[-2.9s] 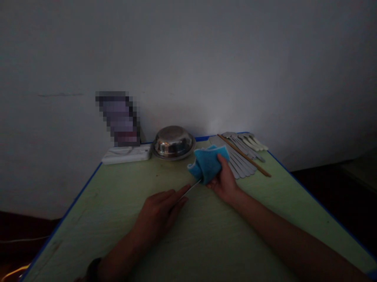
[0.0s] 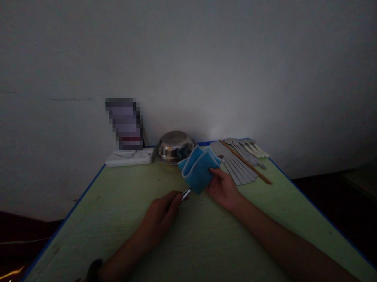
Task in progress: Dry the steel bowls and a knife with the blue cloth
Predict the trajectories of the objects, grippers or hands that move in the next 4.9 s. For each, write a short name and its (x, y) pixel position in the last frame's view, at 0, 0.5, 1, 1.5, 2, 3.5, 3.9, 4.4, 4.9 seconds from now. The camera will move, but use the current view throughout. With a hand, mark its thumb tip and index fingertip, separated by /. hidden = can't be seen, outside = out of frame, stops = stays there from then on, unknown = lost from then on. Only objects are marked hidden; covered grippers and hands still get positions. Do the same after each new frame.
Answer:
blue cloth: (199, 168) (211, 162) (193, 181) (208, 167) (199, 175) (208, 169) (202, 176) (213, 166) (206, 170)
steel table knife: (190, 191) (201, 184) (200, 186) (199, 187) (189, 194) (198, 187) (191, 199) (205, 193) (203, 195)
left hand: (182, 196)/(186, 203) (184, 198)/(187, 205) (184, 199)/(184, 210) (184, 202)/(186, 210) (184, 202)/(186, 196) (184, 204)/(182, 212) (187, 206)/(186, 208) (192, 221)/(193, 217) (191, 231)/(186, 229)
right hand: (209, 170)/(206, 164) (224, 157)/(218, 157) (205, 171)/(212, 188) (223, 160)/(219, 171) (211, 167)/(210, 177) (219, 162)/(214, 162) (212, 168)/(209, 169) (226, 159)/(215, 157) (214, 161)/(209, 161)

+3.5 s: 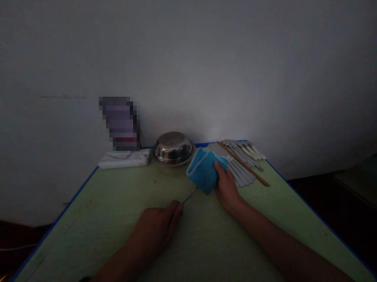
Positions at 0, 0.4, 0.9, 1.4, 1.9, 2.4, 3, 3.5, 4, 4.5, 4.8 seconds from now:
blue cloth: (206, 171) (200, 178) (211, 168) (204, 172) (203, 175) stops
steel table knife: (196, 190) (188, 202) (203, 196) (201, 199) stops
left hand: (181, 208)/(179, 216) (184, 210)/(183, 212) (190, 227)/(190, 222) (189, 236)/(183, 234) stops
right hand: (217, 165)/(212, 164) (210, 170)/(207, 171) (224, 161)/(213, 159) (212, 163)/(207, 163) (212, 163)/(207, 165) stops

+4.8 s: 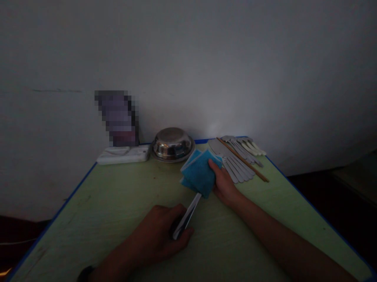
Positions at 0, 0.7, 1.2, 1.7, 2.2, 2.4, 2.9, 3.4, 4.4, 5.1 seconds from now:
blue cloth: (200, 172) (200, 171) (202, 168) (203, 169) (201, 171) (196, 177) (198, 170) (202, 165) (198, 169) (196, 170)
steel table knife: (198, 196) (195, 193) (198, 190) (197, 191) (196, 197) (191, 202) (193, 195) (194, 184) (192, 189) (190, 188)
left hand: (190, 230)/(183, 228) (188, 219)/(182, 222) (183, 222)/(180, 225) (184, 221)/(182, 221) (186, 219)/(183, 227) (186, 217)/(182, 228) (187, 212)/(181, 225) (183, 207)/(177, 218) (184, 206)/(178, 217) unknown
right hand: (210, 160)/(204, 162) (215, 158)/(204, 163) (219, 157)/(209, 160) (218, 157)/(209, 163) (218, 161)/(208, 166) (213, 165)/(204, 171) (207, 164)/(202, 163) (212, 159)/(206, 158) (208, 160)/(202, 166) (205, 159)/(201, 168)

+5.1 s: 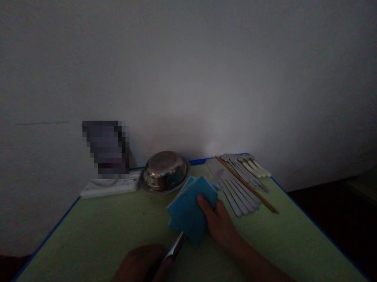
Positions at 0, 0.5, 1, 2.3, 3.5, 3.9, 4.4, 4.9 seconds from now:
blue cloth: (191, 209) (192, 210) (186, 212) (193, 200) (194, 200) (187, 207) (200, 196) (199, 197)
steel table knife: (183, 237) (181, 238) (176, 239) (185, 234) (186, 233) (180, 239) (192, 231) (187, 232)
right hand: (201, 196)/(197, 204) (199, 200)/(198, 209) (192, 200)/(193, 216) (204, 196)/(197, 194) (206, 196)/(198, 195) (200, 197)/(196, 198) (211, 189)/(204, 189) (211, 192)/(205, 190)

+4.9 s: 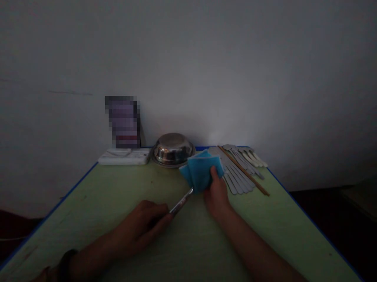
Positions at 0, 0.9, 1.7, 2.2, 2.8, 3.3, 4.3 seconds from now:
blue cloth: (201, 170) (201, 175) (205, 206) (181, 222) (211, 203) (234, 179) (249, 159)
steel table knife: (190, 192) (204, 176) (169, 183) (164, 197) (187, 187) (221, 163) (227, 171)
left hand: (172, 218)/(164, 231) (167, 200)/(163, 213) (138, 170)/(138, 182) (167, 200)/(162, 216) (147, 174)/(144, 189) (161, 181)/(160, 193) (165, 186)/(159, 200)
right hand: (213, 166)/(208, 166) (205, 169)/(198, 171) (205, 194)/(207, 205) (181, 207)/(182, 211) (208, 194)/(213, 199) (235, 169)/(237, 175) (253, 153)/(255, 155)

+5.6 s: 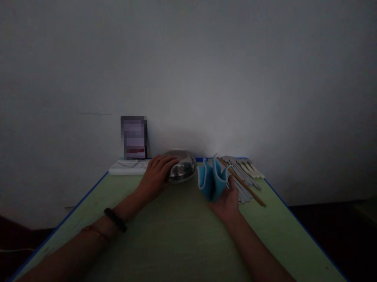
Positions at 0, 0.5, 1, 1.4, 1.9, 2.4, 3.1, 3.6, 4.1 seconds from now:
blue cloth: (213, 179) (226, 182) (204, 190) (195, 190) (188, 197) (202, 163) (191, 153) (203, 158) (197, 174)
steel bowl: (178, 166) (164, 163) (183, 203) (183, 209) (170, 194) (182, 172) (179, 170) (183, 162) (185, 190)
left hand: (169, 176)/(178, 161) (151, 162)/(148, 156) (169, 194)/(171, 183) (170, 204)/(171, 186) (158, 189)/(159, 179) (174, 142)/(174, 145) (174, 155)/(185, 149) (175, 146)/(183, 146) unknown
right hand: (231, 173)/(210, 170) (228, 177)/(221, 162) (204, 180)/(203, 177) (201, 184)/(202, 184) (199, 184)/(200, 186) (199, 147)/(204, 145) (194, 145)/(197, 141) (205, 148)/(206, 153) (196, 165)/(194, 166)

